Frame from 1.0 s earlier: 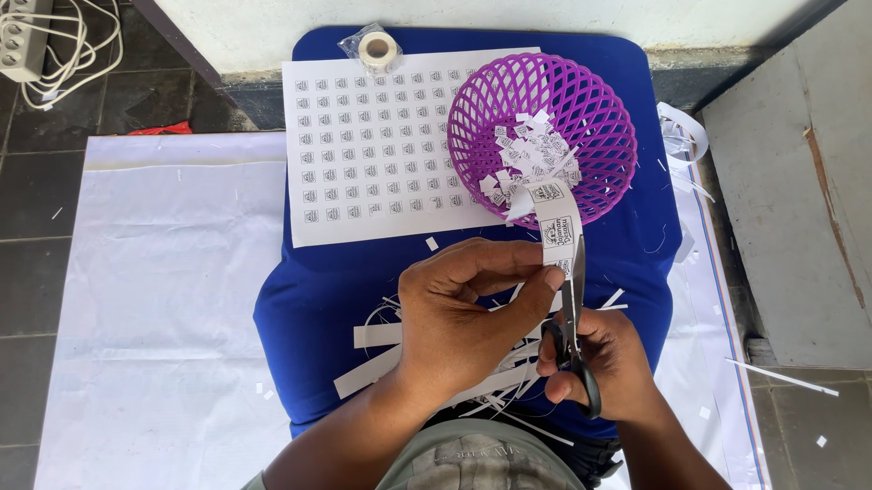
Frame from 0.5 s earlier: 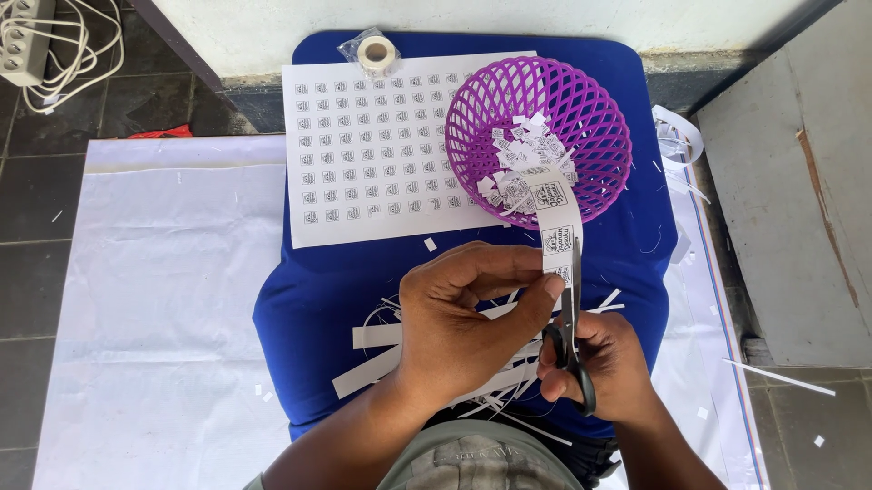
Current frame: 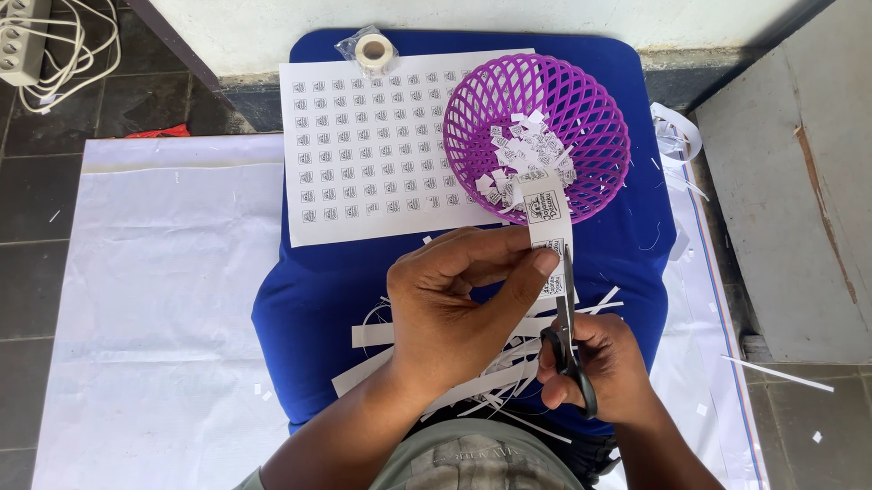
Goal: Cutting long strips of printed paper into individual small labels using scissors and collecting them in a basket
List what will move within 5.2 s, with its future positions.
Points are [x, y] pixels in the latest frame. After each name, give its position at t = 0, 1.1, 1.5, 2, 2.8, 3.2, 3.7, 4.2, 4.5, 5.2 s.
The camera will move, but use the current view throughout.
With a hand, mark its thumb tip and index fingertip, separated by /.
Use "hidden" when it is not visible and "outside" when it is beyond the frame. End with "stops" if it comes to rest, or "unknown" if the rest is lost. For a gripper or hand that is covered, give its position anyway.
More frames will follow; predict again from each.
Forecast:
printed paper label strip: [545, 218] [567, 219] [573, 218] [572, 218] [571, 223] [570, 217] [552, 225] [564, 221] [566, 222] [550, 220]
left hand: [546, 269]/[532, 241] [564, 287]/[558, 248] [572, 293]/[566, 252] [562, 293]/[555, 237] [561, 278]/[553, 237] [560, 278]/[549, 237] [546, 265]/[536, 236] [559, 287]/[550, 256] [561, 286]/[553, 254] [545, 275]/[533, 244]
right hand: [553, 405]/[550, 366] [564, 409]/[553, 365] [570, 409]/[557, 370] [567, 407]/[560, 373] [569, 411]/[555, 368] [562, 407]/[555, 370] [551, 405]/[553, 372] [561, 406]/[545, 350] [561, 405]/[548, 358] [545, 402]/[548, 371]

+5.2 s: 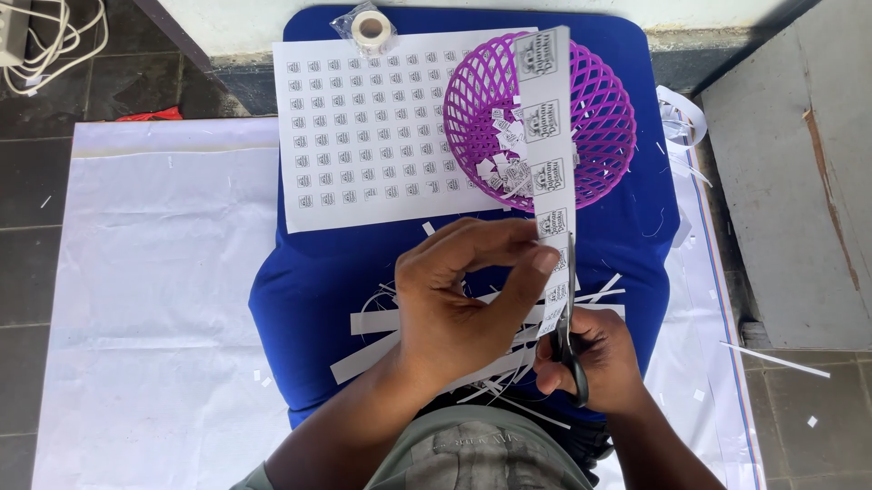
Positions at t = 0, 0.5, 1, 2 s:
printed paper label strip: [553, 204] [557, 226] [557, 232] [547, 227]
left hand: [546, 262]/[535, 230] [543, 266]/[539, 258] [550, 267]/[544, 266] [541, 242]/[534, 240]

